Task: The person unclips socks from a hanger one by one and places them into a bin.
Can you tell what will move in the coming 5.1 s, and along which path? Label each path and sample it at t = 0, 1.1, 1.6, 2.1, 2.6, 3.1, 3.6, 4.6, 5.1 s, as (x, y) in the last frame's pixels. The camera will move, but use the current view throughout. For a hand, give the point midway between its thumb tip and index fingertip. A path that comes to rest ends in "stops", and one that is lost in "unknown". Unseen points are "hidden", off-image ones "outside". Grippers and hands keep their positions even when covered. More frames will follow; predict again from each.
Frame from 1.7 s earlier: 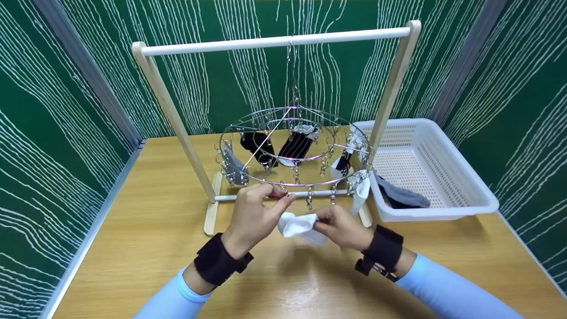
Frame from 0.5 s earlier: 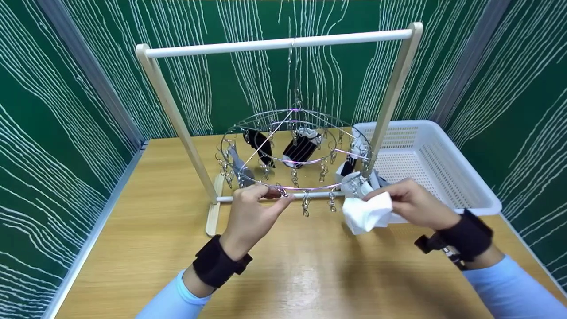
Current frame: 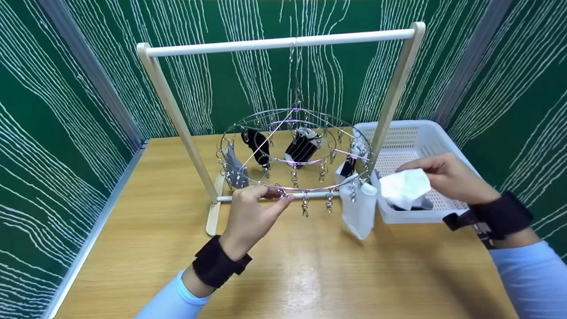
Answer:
white sock: (359, 211) (359, 211) (359, 211) (359, 211) (359, 211) (356, 222) (352, 225) (334, 229) (309, 239)
black and white checkered sock: (350, 163) (350, 163) (350, 163) (350, 163) (350, 163) (350, 173) (350, 177) (350, 183) (364, 214)
left hand: (300, 194) (301, 194) (300, 193) (296, 194) (291, 194) (285, 198) (292, 207) (281, 182) (263, 173)
right hand: (414, 173) (420, 172) (406, 182) (401, 166) (386, 157) (376, 157) (375, 159) (367, 168) (364, 177)

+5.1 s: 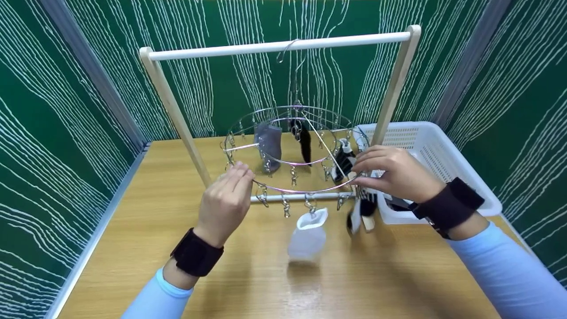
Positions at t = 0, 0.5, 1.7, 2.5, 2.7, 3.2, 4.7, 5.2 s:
white sock: (307, 236) (295, 231) (298, 227) (298, 227) (298, 227) (298, 227) (299, 230) (302, 238)
black and white checkered sock: (361, 212) (353, 206) (348, 210) stops
left hand: (263, 173) (255, 166) (308, 202) (311, 200) (311, 199) (311, 199) (310, 199) (306, 198)
right hand: (362, 177) (357, 181) (356, 181) (358, 176) (363, 178) (349, 210) (314, 229) (318, 239)

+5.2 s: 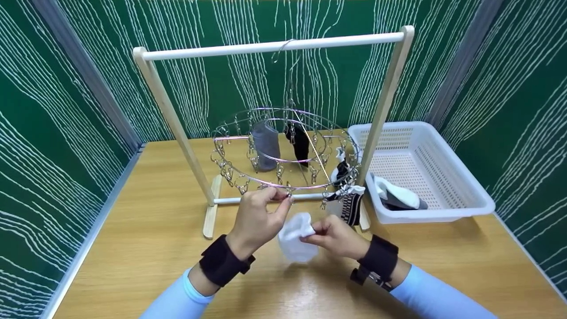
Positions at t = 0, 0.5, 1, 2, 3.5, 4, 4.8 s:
white sock: (298, 238) (319, 246) (351, 225) (400, 177) (395, 192) stops
black and white checkered sock: (345, 206) (345, 206) (345, 206) (345, 206) (345, 206) (345, 206) (323, 227)
left hand: (302, 198) (297, 196) (294, 195) (291, 195) (285, 193) (282, 194) (274, 193)
right hand: (314, 239) (327, 233) (360, 210) (418, 159) (399, 168) (378, 162) (357, 171)

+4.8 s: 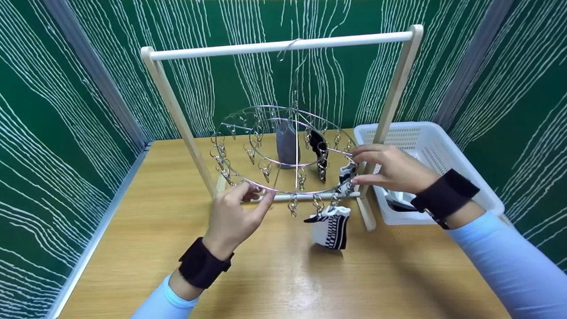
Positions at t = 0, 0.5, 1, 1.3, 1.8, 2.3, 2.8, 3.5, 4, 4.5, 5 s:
black and white checkered sock: (330, 228) (334, 225) (327, 226) (318, 227) (302, 228) stops
left hand: (280, 192) (271, 186) (283, 188) (272, 184) (258, 175) (293, 202) (309, 204) stops
right hand: (363, 172) (365, 171) (363, 172) (362, 175) (352, 179) (348, 182) (349, 182) (349, 183) (359, 196) (337, 225) (323, 235)

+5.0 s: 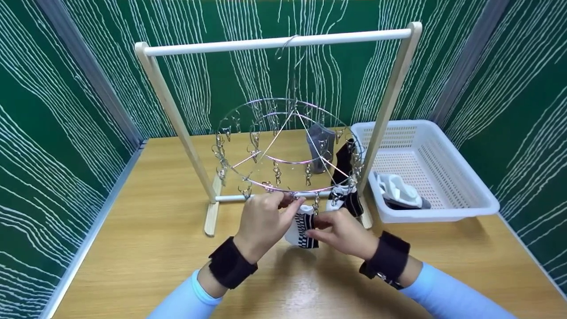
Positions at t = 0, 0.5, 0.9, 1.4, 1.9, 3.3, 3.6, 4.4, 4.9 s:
black and white checkered sock: (302, 229) (302, 228) (304, 230) (306, 238) (317, 242) (403, 181) (409, 165) (410, 163) (397, 178)
left hand: (309, 199) (311, 201) (311, 201) (308, 201) (306, 198) (300, 197) (300, 197) stops
right hand: (321, 232) (316, 229) (315, 228) (320, 233) (331, 222) (418, 162) (425, 150) (419, 152) (405, 177)

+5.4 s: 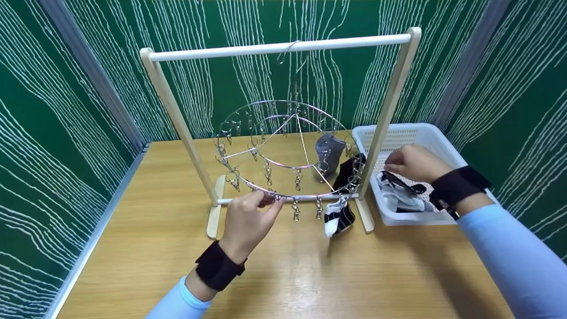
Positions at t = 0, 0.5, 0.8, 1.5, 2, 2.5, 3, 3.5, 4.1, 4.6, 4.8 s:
left hand: (291, 199) (284, 198) (282, 197) (270, 198) (280, 187) (269, 179) (288, 201) (311, 200) (313, 204) (315, 201) (315, 199)
right hand: (396, 169) (374, 168) (365, 173) (364, 175) (357, 176) (349, 182) (339, 184) (340, 184) (338, 187) (342, 187) (349, 194)

